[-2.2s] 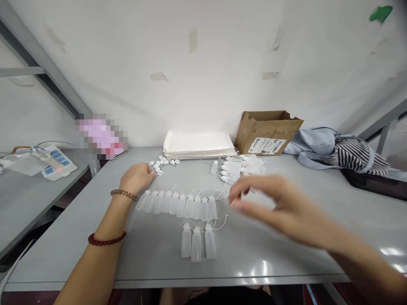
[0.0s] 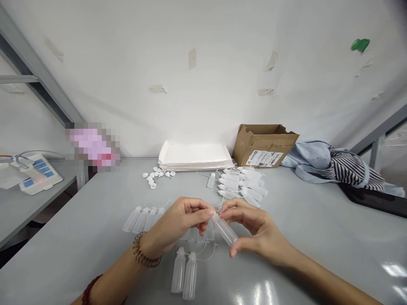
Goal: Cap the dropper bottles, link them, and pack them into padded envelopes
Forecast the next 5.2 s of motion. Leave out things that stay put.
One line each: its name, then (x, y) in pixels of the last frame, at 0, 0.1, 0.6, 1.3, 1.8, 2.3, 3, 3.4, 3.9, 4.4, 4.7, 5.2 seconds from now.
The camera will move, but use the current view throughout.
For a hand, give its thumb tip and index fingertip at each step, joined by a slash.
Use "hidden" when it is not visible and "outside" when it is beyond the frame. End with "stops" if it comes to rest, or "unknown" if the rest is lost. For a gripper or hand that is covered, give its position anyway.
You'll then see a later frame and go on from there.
translucent dropper bottle: (225, 230) (222, 225) (223, 217) (225, 215) (226, 217) (220, 219) (226, 213) (226, 215) (228, 216) (254, 174) stops
white nozzle cap: (212, 213) (209, 210) (210, 210) (212, 207) (213, 211) (209, 215) (214, 211) (216, 214) (219, 217) (244, 170) (243, 170) hidden
left hand: (216, 211)/(218, 219) (213, 208)/(216, 217) (213, 210)/(217, 215) (216, 220)/(217, 194) (214, 215)/(222, 214) (212, 205)/(203, 230) (214, 203)/(211, 228) (217, 216)/(217, 228) (216, 221)/(227, 219) (166, 174)/(167, 168) (149, 177)/(150, 179) (157, 184)/(155, 185)
right hand: (229, 258)/(220, 222) (225, 247)/(220, 220) (226, 226)/(218, 220) (232, 210)/(225, 230) (231, 209)/(228, 230) (227, 220)/(226, 235) (231, 218)/(223, 216) (232, 209)/(226, 220) (232, 208)/(240, 226) (261, 171)/(256, 172) (261, 171)/(258, 173) (205, 271)/(201, 245)

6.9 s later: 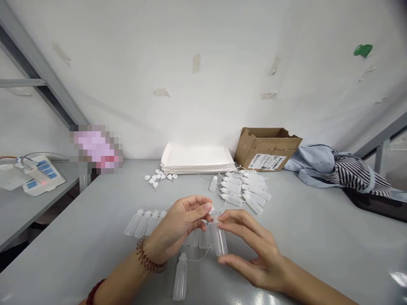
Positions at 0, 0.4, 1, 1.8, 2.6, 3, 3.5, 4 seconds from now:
translucent dropper bottle: (219, 238) (221, 235) (217, 220) (227, 239) (225, 228) (227, 233) (223, 231) (237, 241)
white nozzle cap: (211, 209) (215, 216) (210, 207) (218, 218) (220, 218) (222, 219) (219, 218) (222, 228)
left hand: (214, 204)/(214, 207) (218, 208)/(217, 214) (211, 202)/(210, 201) (216, 215)/(218, 202) (224, 222)/(219, 224) (223, 215)/(219, 229) (219, 213)/(200, 231) (225, 226)/(216, 244)
right hand: (224, 258)/(217, 227) (226, 254)/(219, 233) (233, 236)/(215, 231) (230, 233)/(233, 230) (224, 237)/(233, 240) (224, 244)/(237, 243) (224, 238)/(237, 247) (235, 241)/(247, 236)

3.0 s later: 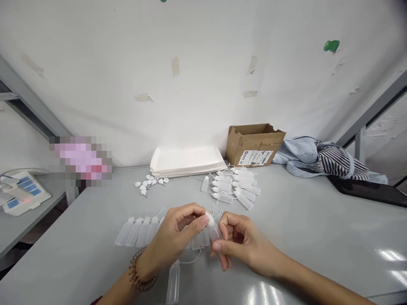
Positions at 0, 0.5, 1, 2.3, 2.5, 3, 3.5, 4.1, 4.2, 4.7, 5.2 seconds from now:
translucent dropper bottle: (215, 232) (212, 230) (224, 239) (228, 200) (248, 180) (246, 183) hidden hidden hidden hidden hidden
translucent dropper bottle: (173, 285) (173, 285) (173, 285) (173, 285) (173, 285) (173, 285) (173, 285) (173, 289) (173, 290) (192, 264) (213, 222)
white nozzle cap: (209, 219) (208, 218) (209, 228) (219, 197) (238, 173) hidden hidden hidden hidden hidden hidden
white nozzle cap: hidden hidden hidden hidden hidden hidden (145, 191) (146, 194) (147, 194) (164, 191) (198, 205)
left hand: (210, 215)/(207, 229) (207, 213)/(189, 233) (212, 225)/(204, 245) (203, 209)/(204, 198) (187, 191)/(184, 185) (154, 180)/(154, 181) (141, 192)/(147, 187) (143, 196)/(149, 192) (143, 197)/(149, 193) (166, 194)/(163, 194) (202, 208)/(203, 197)
right hand: (211, 244)/(225, 241) (214, 237)/(226, 245) (220, 239)/(234, 233) (230, 204)/(246, 212) (244, 186)/(252, 191) (244, 188)/(250, 185) (230, 206)/(237, 212) outside/(170, 279) outside/(169, 284) (195, 292)/(182, 252) (215, 237)/(206, 208)

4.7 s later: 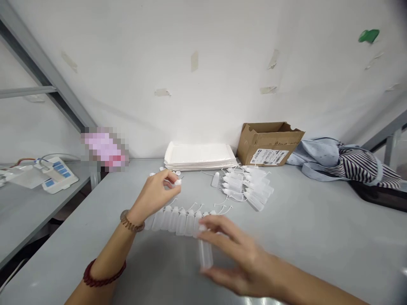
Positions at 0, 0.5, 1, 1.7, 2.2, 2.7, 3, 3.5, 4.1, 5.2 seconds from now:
translucent dropper bottle: (205, 250) (226, 214) (221, 222) (221, 216) (222, 209) (224, 214) (222, 214) (220, 214) (223, 210) (227, 206)
white nozzle cap: (177, 182) (211, 198) (214, 203) (211, 200) (210, 198) (212, 201) (211, 202) (210, 202) (212, 204) (214, 205)
left hand: (179, 186)/(176, 185) (216, 201)/(216, 191) (216, 200)/(215, 201) (215, 198)/(212, 197) (211, 197)/(208, 191) (214, 202)/(213, 194) (215, 202)/(214, 199) (215, 198)/(213, 201) (212, 197)/(210, 205) (217, 202)/(215, 219)
right hand: (208, 275)/(197, 238) (227, 228)/(220, 201) (222, 237)/(215, 212) (224, 230)/(219, 207) (228, 219)/(221, 205) (231, 211)/(228, 229) (229, 214)/(225, 229) (227, 216)/(220, 225) (227, 216)/(220, 214) (232, 205)/(230, 211)

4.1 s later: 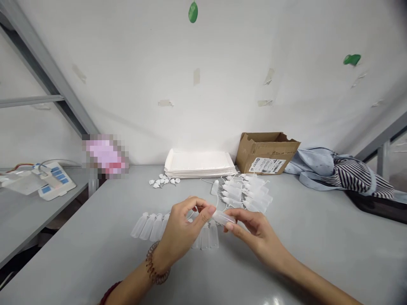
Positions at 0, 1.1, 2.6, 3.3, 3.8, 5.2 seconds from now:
translucent dropper bottle: (223, 219) (227, 215) (253, 186) hidden hidden hidden
white nozzle cap: (213, 213) (214, 214) (243, 180) hidden hidden hidden
left hand: (213, 206)/(211, 213) (218, 211)/(215, 229) (168, 187)/(176, 183) (166, 193)/(179, 186) (166, 195)/(177, 195) (216, 202)/(218, 206)
right hand: (227, 225)/(221, 223) (232, 214)/(230, 221) (250, 186)/(255, 188) (210, 252)/(207, 224) (210, 254)/(207, 219) (219, 244)/(215, 217)

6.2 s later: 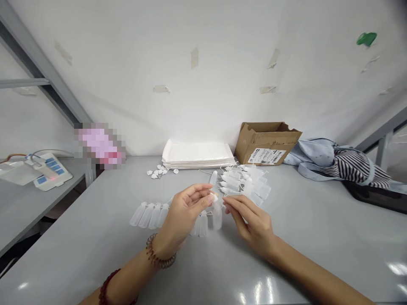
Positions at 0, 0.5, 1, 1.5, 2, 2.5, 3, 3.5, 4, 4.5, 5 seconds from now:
translucent dropper bottle: (218, 215) (227, 242) (227, 242) (237, 242) (221, 217) (221, 219) (220, 213) (221, 212) (229, 198) (221, 215) (223, 215)
white nozzle cap: (214, 197) (207, 191) (214, 226) hidden hidden hidden hidden hidden hidden (214, 204) (216, 207)
thin white plastic tether: (218, 209) (218, 209) (221, 206) (226, 195) (227, 197) (226, 203) (214, 195) (209, 198) (218, 212) hidden hidden
left hand: (214, 195)/(213, 187) (208, 188)/(205, 184) (237, 231)/(230, 235) (237, 250)/(228, 252) (227, 222)/(219, 224) (223, 223)/(216, 230) (224, 217)/(218, 217) (223, 216)/(220, 219) (210, 197)/(217, 198) (218, 201)/(222, 195) (225, 208)/(220, 191)
right hand: (231, 209)/(220, 201) (231, 243)/(225, 229) (232, 214)/(231, 218) (235, 197)/(233, 201) (232, 203)/(237, 201) (230, 205)/(228, 210) (227, 210)/(224, 203) (224, 218)/(219, 204) (226, 203)/(223, 193) (217, 222)/(214, 209) (220, 221)/(218, 211)

